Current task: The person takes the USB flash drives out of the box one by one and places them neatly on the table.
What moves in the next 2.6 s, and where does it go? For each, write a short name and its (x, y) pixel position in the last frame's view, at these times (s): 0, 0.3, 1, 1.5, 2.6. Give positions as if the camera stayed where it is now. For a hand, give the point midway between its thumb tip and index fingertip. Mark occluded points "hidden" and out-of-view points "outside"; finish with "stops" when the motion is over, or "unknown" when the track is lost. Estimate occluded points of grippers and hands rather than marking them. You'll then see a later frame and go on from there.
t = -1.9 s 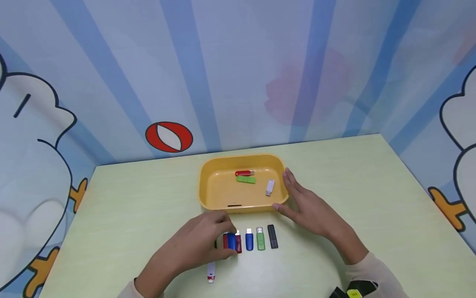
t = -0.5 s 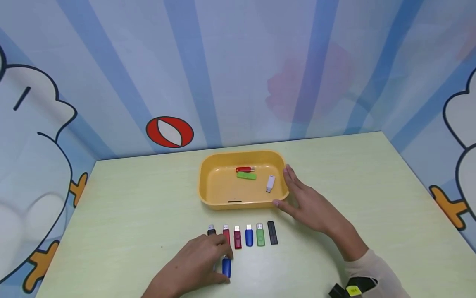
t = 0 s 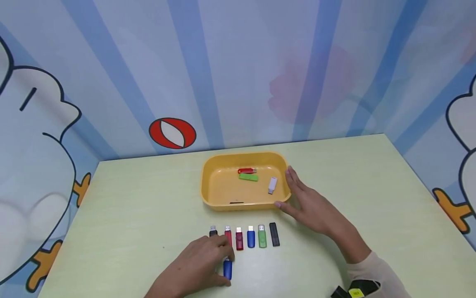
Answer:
left hand: (232, 265) (232, 266) (238, 236) (247, 207) (262, 180)

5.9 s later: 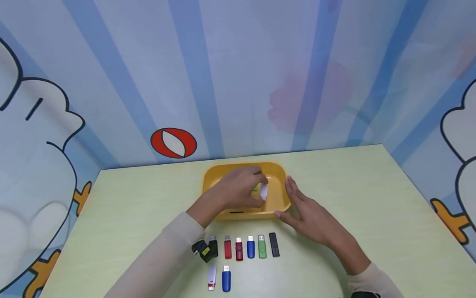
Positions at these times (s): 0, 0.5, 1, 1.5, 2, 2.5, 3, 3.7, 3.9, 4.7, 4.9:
white USB flash drive: (264, 192) (261, 198) (257, 204) (251, 214) (248, 224) (246, 235) (243, 249) (242, 267) (241, 272) (239, 281) (240, 282)
left hand: (263, 189) (260, 195) (255, 201) (250, 212) (248, 221) (247, 230) (246, 244) (245, 260) (244, 265) (242, 273) (242, 275)

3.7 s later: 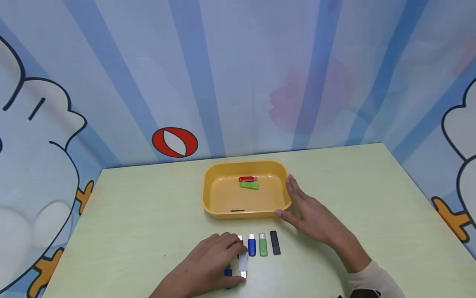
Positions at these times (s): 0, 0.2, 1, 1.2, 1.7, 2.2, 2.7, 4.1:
white USB flash drive: (243, 265) (242, 270) (241, 279) stops
left hand: (246, 258) (245, 263) (244, 271) (244, 273) (244, 275) (242, 253) (234, 221) (240, 205)

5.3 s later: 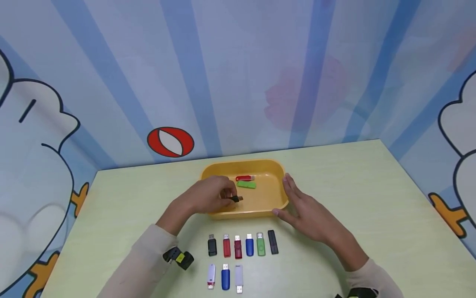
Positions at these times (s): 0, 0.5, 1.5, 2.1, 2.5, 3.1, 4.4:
black USB flash drive: (235, 199) (235, 199) (238, 222) (241, 236) (244, 249) (249, 262) (262, 273)
left hand: (235, 197) (234, 200) (242, 216) (245, 233) (249, 245) (254, 257) (249, 279)

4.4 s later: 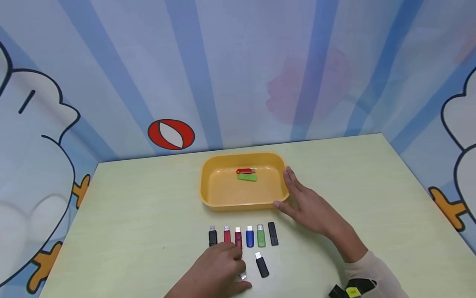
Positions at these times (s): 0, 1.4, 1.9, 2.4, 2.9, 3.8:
black USB flash drive: (262, 265) (251, 267) stops
left hand: (249, 270) (258, 272) (253, 220) (245, 194) (244, 180) (243, 171)

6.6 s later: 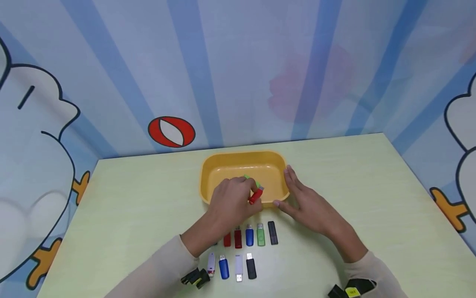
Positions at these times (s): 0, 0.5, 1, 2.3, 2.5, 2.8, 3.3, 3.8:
red USB flash drive: (256, 195) (257, 223) (259, 259) (270, 267) stops
left hand: (255, 194) (257, 221) (258, 252) (270, 257) (270, 257) (262, 240) (247, 196) (246, 182)

